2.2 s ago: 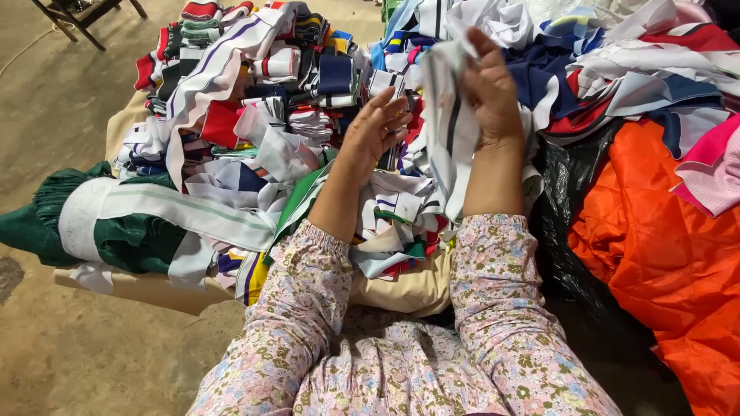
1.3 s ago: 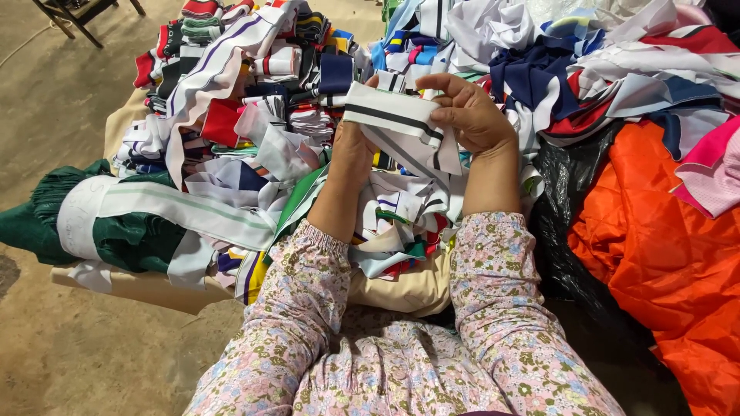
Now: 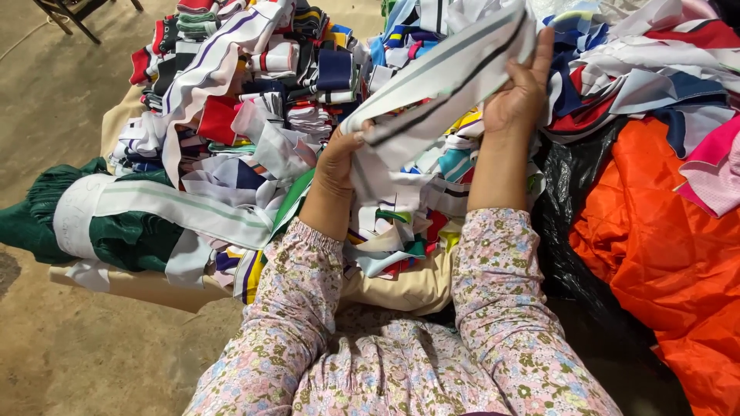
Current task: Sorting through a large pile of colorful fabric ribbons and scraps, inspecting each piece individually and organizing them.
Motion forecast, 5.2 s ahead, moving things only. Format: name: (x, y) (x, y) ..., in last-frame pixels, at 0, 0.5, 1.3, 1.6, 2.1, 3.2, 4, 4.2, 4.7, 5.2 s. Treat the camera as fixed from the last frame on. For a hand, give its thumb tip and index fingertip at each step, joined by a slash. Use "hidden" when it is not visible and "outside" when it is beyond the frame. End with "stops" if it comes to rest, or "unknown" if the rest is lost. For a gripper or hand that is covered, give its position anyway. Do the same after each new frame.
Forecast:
white ribbon with black stripe: (445, 81) (462, 97) (454, 98) (410, 153) (392, 138) (401, 148) (386, 144) (385, 142) (404, 131) (398, 139)
left hand: (367, 139)/(374, 131) (403, 139)/(420, 133) (422, 170)/(428, 170) (402, 131)/(413, 139) (377, 112)/(398, 117) (386, 118)/(421, 122) (369, 104)/(405, 114) (372, 104)/(405, 121) (363, 106)/(391, 100) (392, 110)/(406, 114)
right hand: (506, 66)/(547, 30) (500, 60)/(537, 14) (485, 46)/outside (430, 95)/(426, 92) (414, 150)/(401, 135) (417, 83)/(420, 94) (396, 163)/(389, 156) (399, 152)/(393, 150) (408, 130)/(406, 127) (400, 117)/(400, 87)

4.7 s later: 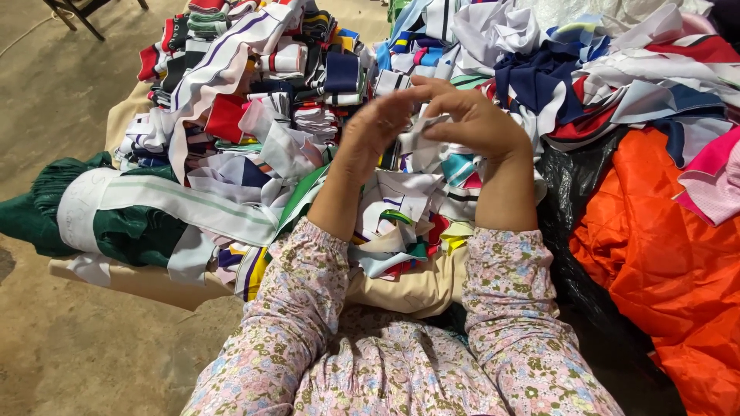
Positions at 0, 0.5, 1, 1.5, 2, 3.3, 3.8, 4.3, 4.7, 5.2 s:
white ribbon with black stripe: (416, 133) (409, 141) (407, 146) (417, 132) (409, 141) (430, 144) (434, 145) (418, 157) (419, 143) (417, 135)
left hand: (378, 107)/(404, 103) (403, 113)/(416, 117) (397, 114)/(412, 119) (389, 112)/(400, 101) (401, 119)/(416, 104) (428, 150)/(433, 145) (432, 144)/(437, 163) (392, 108)/(414, 111) (407, 118)/(415, 110) (423, 126)/(422, 104)
right hand: (421, 132)/(420, 129) (412, 119)/(413, 90) (407, 122)/(408, 121) (435, 125)/(437, 122) (410, 111)/(415, 108) (433, 97)/(433, 102) (441, 76)/(443, 82) (415, 129)/(414, 123) (431, 95)/(421, 94) (419, 80)/(416, 97)

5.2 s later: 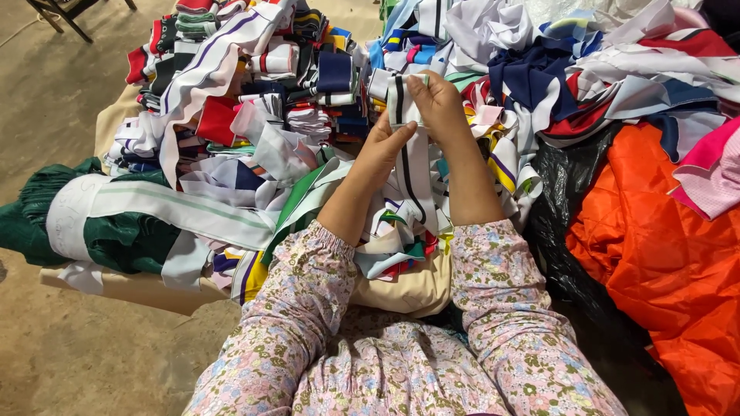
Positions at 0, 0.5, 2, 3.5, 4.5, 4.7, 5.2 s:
white ribbon with black stripe: (408, 133) (410, 133) (414, 133) (413, 122) (411, 116) (414, 112) (402, 119)
left hand: (414, 123)/(412, 101) (412, 122)/(412, 137) (407, 117)/(420, 130) (402, 118)/(418, 122) (415, 125)/(413, 103) (411, 129)/(414, 113) (395, 121)/(385, 96)
right hand: (408, 76)/(406, 93) (414, 79)/(412, 89) (404, 104)/(401, 90) (412, 100)/(407, 85) (408, 99)/(408, 92) (416, 95)/(413, 84) (426, 119)/(402, 107)

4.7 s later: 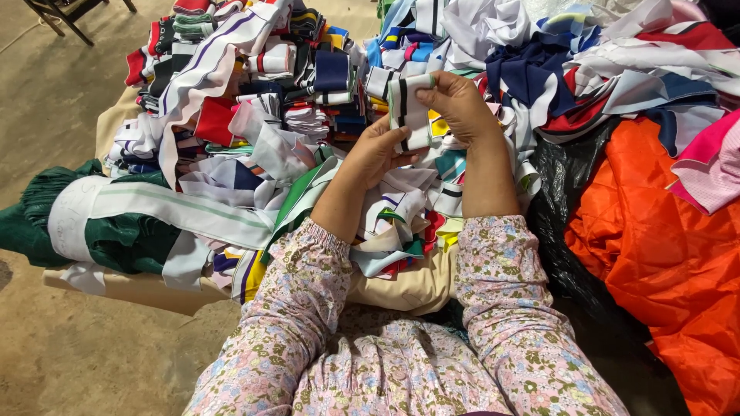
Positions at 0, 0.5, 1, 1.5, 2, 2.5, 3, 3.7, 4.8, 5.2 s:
white ribbon with black stripe: (412, 111) (400, 119) (401, 114) (380, 135) (377, 146) (386, 150) stops
yellow and white ribbon with purple stripe: (438, 122) (438, 122) (438, 122) (438, 122) (438, 122) (433, 115) (437, 102) (412, 112) (406, 124) (432, 147)
cream-backed ribbon with yellow and purple stripes: hidden hidden (502, 169) (502, 169) (502, 169) (502, 169) hidden hidden hidden (464, 87)
left hand: (409, 128)/(412, 113) (393, 121)/(382, 96) (399, 127)/(364, 76) (345, 105)/(316, 80) (347, 105)/(321, 79) (382, 117)/(372, 102) (381, 116)/(373, 100) (417, 156)/(423, 165) (358, 109)/(370, 106) (364, 136)/(381, 150)
right hand: (413, 95)/(410, 83) (423, 119)/(400, 107) (401, 114)/(403, 106) (384, 128)/(381, 124) (379, 144)/(386, 128) (423, 119)/(427, 112) (445, 97)/(447, 105) (425, 65)/(419, 74) (416, 142)/(406, 133) (477, 62)/(475, 60)

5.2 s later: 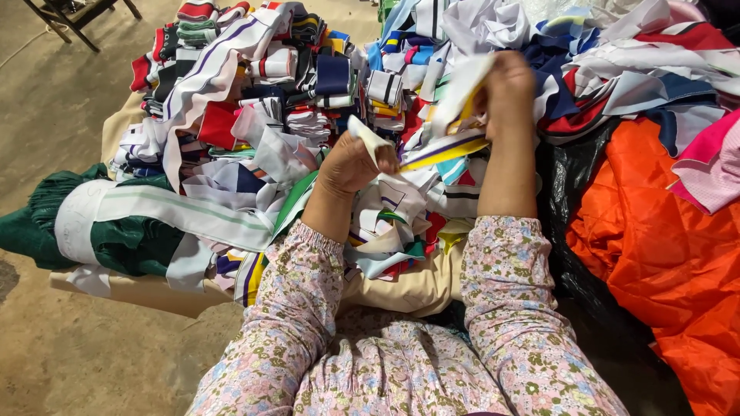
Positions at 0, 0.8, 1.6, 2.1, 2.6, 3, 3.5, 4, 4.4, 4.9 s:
yellow and white ribbon with purple stripe: (430, 153) (363, 121) (417, 152) (422, 142) (396, 148) (437, 106) (410, 162) (405, 155) (420, 127) (404, 138)
cream-backed ribbon with yellow and purple stripes: (462, 92) (496, 78) stops
left hand: (364, 141)/(381, 154) (223, 87)/(224, 72) (420, 136)/(423, 135) (411, 135)/(420, 133) (393, 115)/(390, 78) (399, 132)/(433, 139) (418, 145)/(432, 146) (396, 121)/(409, 126) (419, 150)/(433, 150) (398, 128)/(427, 136)
right hand: (477, 65)/(475, 64) (440, 141)/(436, 141) (435, 89)/(406, 120) (477, 85)/(454, 57) (407, 102)/(396, 96) (468, 50)/(459, 57) (470, 64)/(483, 45) (405, 140)/(393, 126) (433, 82)/(433, 93) (409, 107)/(402, 103)

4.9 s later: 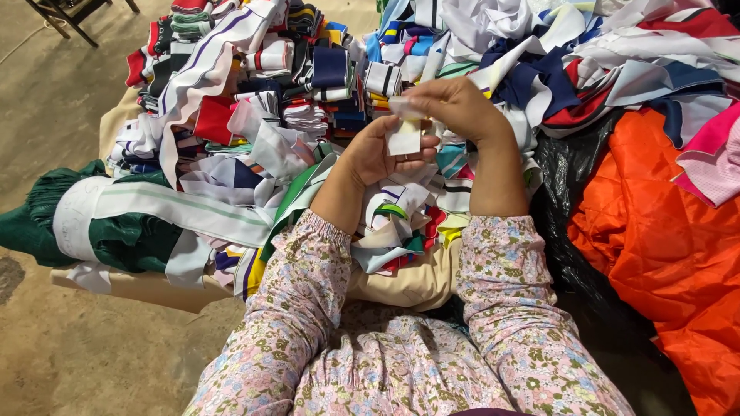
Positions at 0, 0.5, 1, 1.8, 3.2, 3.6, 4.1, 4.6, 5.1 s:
yellow and white ribbon with purple stripe: (406, 129) (398, 128) (412, 100) (428, 158) (408, 139) (415, 121) (436, 126) (421, 121) (404, 136)
left hand: (400, 119)/(430, 127) (387, 112)/(412, 121) (375, 97)/(416, 120) (398, 133)/(439, 141) (382, 98)/(393, 86) (374, 100)/(411, 84) (423, 136)/(447, 136) (408, 105)/(424, 115) (384, 97)/(406, 102)
right hand: (411, 97)/(404, 93) (401, 147)/(388, 127) (412, 92)/(402, 93) (431, 66)/(414, 62) (416, 85)/(401, 76) (422, 67)/(406, 53) (458, 63)/(424, 57) (418, 63)/(412, 65) (402, 107)/(392, 96)

